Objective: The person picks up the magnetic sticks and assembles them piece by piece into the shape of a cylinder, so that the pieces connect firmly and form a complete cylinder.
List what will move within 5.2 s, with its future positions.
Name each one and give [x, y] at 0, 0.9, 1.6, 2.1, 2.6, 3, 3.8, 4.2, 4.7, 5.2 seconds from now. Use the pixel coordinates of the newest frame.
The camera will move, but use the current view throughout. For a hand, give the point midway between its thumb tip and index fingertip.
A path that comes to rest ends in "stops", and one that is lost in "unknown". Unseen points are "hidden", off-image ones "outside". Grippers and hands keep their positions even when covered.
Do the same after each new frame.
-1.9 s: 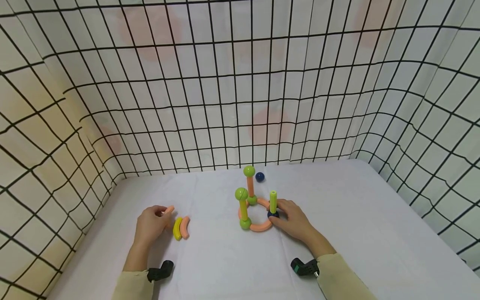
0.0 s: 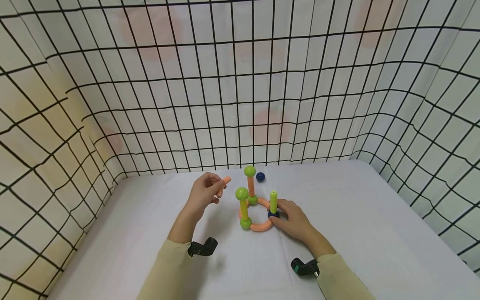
curved pink magnetic stick: [223, 183] [237, 178] [240, 179] [239, 180] [237, 179] stops
left hand: [227, 182] [241, 176] [242, 177] [241, 178] [237, 178] [235, 193] [250, 216] [252, 218] [252, 219] [247, 216]

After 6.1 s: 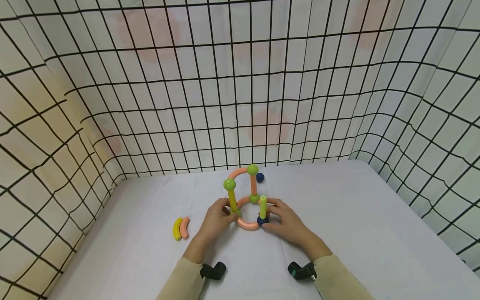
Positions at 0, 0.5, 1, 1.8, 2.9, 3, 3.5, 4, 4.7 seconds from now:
dark blue magnetic ball: [260, 178] [260, 178] [260, 178] [260, 178] [260, 178] [260, 178] [262, 177] [264, 179] [272, 182]
right hand: [265, 219] [262, 219] [261, 220] [278, 192] [266, 175] [265, 174] [263, 176] [266, 180] [276, 180]

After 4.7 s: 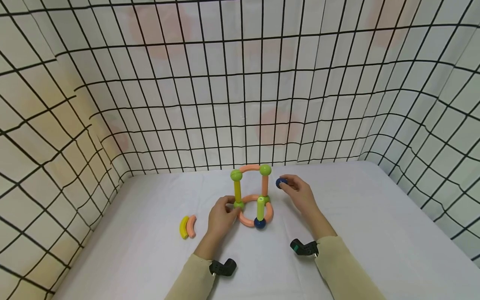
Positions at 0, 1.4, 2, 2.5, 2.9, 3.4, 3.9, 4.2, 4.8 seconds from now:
dark blue magnetic ball: [281, 182] [262, 193] stops
right hand: [283, 180] [264, 191] [260, 192] [261, 192] [268, 185] [281, 180] [272, 193] [271, 195] [274, 196]

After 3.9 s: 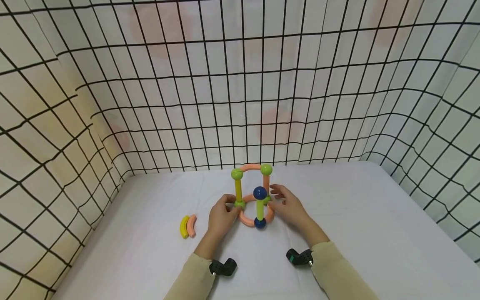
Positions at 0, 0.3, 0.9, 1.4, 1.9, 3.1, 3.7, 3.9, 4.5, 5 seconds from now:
curved pink magnetic stick: [251, 167] [253, 166] [258, 166] stops
left hand: [243, 201] [244, 201] [246, 199] [246, 197] [244, 197] [198, 202] [190, 214] [190, 218] stops

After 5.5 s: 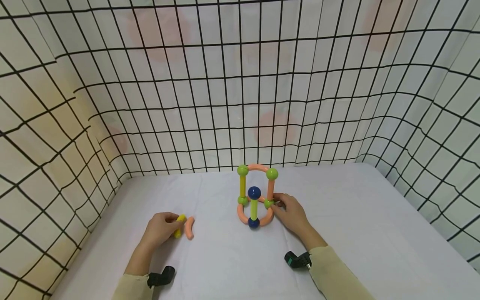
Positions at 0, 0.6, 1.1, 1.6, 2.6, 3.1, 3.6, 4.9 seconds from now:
curved yellow magnetic stick: [179, 226] [177, 216] [185, 207] [201, 197] [230, 190] [236, 186] [240, 183] [240, 183]
left hand: [186, 221] [183, 211] [189, 203] [203, 193] [231, 184] [238, 179] stops

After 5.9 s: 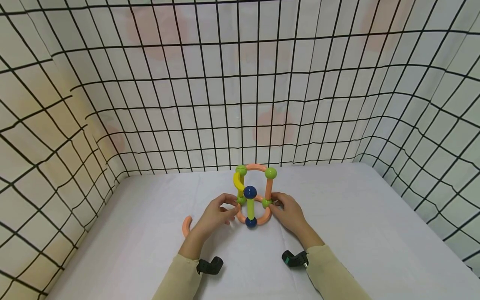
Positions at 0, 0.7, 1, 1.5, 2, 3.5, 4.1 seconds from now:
curved pink magnetic stick: [256, 167] [256, 167] [256, 167] [256, 167] [257, 167] [264, 168] [267, 170]
dark blue magnetic ball: [250, 193] [250, 193] [250, 193] [250, 193] [249, 193] [239, 185] [238, 182]
curved yellow magnetic stick: [237, 182] [237, 182] [237, 182] [237, 182] [237, 182] [238, 170] [241, 169]
left hand: [242, 204] [255, 214] [256, 215] [257, 218] [256, 219] [244, 210] [241, 207]

